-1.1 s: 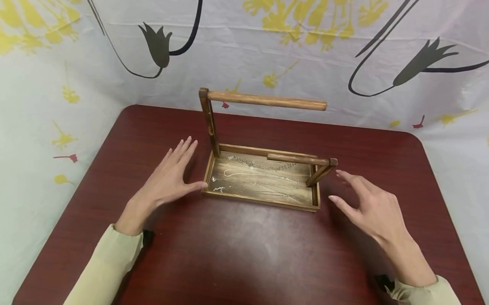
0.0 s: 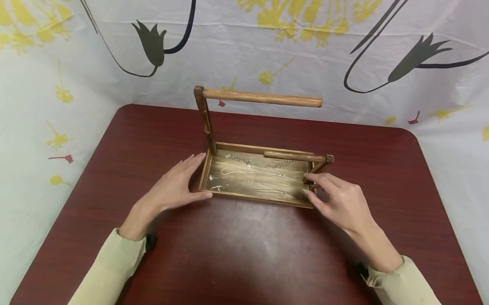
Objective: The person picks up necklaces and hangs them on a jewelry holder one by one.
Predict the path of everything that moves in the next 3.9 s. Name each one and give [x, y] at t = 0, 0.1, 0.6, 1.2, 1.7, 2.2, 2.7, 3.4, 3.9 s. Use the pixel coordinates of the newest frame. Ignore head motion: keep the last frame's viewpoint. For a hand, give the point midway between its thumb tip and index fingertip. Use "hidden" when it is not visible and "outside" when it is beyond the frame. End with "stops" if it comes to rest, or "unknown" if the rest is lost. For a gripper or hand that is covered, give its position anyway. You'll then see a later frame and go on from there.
right hand: [310, 183] [308, 182] [300, 179] [290, 173] [288, 170] [284, 172] stops

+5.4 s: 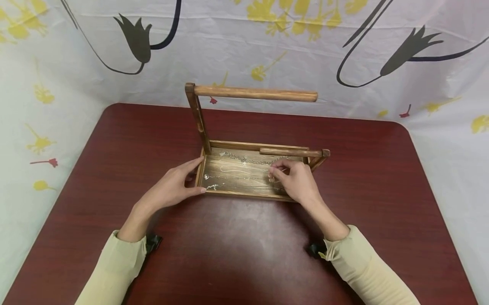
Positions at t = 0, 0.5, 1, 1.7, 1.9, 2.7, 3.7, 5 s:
thin smooth silver necklace: [256, 169] [260, 177] [264, 181] [288, 173] [294, 164] [312, 141] [332, 112] [309, 104]
right hand: [274, 169] [273, 173] [281, 166] [303, 143] [310, 137] [335, 108] [363, 61] [325, 67]

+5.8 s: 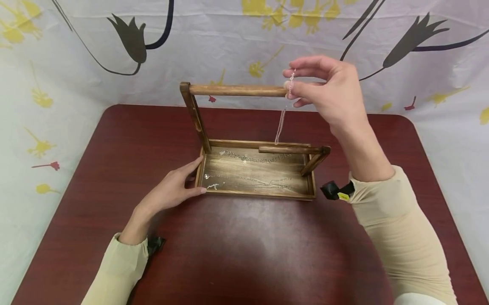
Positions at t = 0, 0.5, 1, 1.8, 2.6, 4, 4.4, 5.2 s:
thin smooth silver necklace: [285, 108] [270, 112] [274, 117] [249, 117] stops
right hand: [293, 75] [279, 82] [273, 87] [253, 86] [248, 87] [262, 88] [267, 93] [288, 112]

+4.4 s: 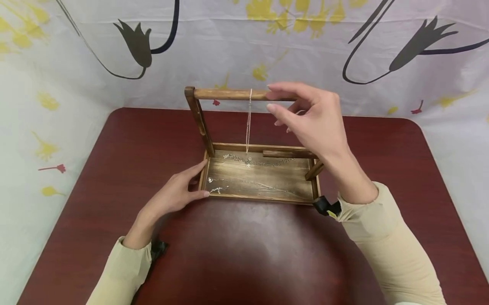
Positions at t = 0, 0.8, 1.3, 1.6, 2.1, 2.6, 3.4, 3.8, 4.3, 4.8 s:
right hand: [272, 97] [293, 116] [299, 128] [301, 139] [303, 149] [298, 166] [291, 172] [289, 171] [282, 166] [279, 165]

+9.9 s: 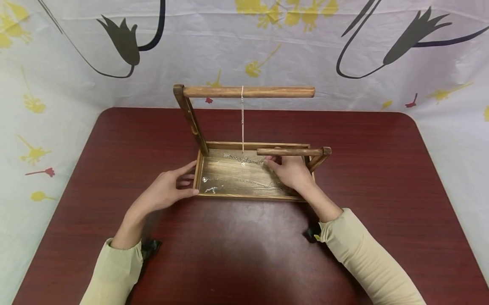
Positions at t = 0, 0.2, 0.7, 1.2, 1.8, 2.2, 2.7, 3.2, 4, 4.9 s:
silver link necklace with pendant: [252, 161] [253, 161] [255, 165] [258, 169] [261, 179] [268, 179] [282, 175] [291, 150] [313, 134] [333, 98]
right hand: [270, 161] [271, 162] [268, 164] [270, 164] [270, 176] [276, 169] [292, 157] [308, 132] [333, 98] [362, 44]

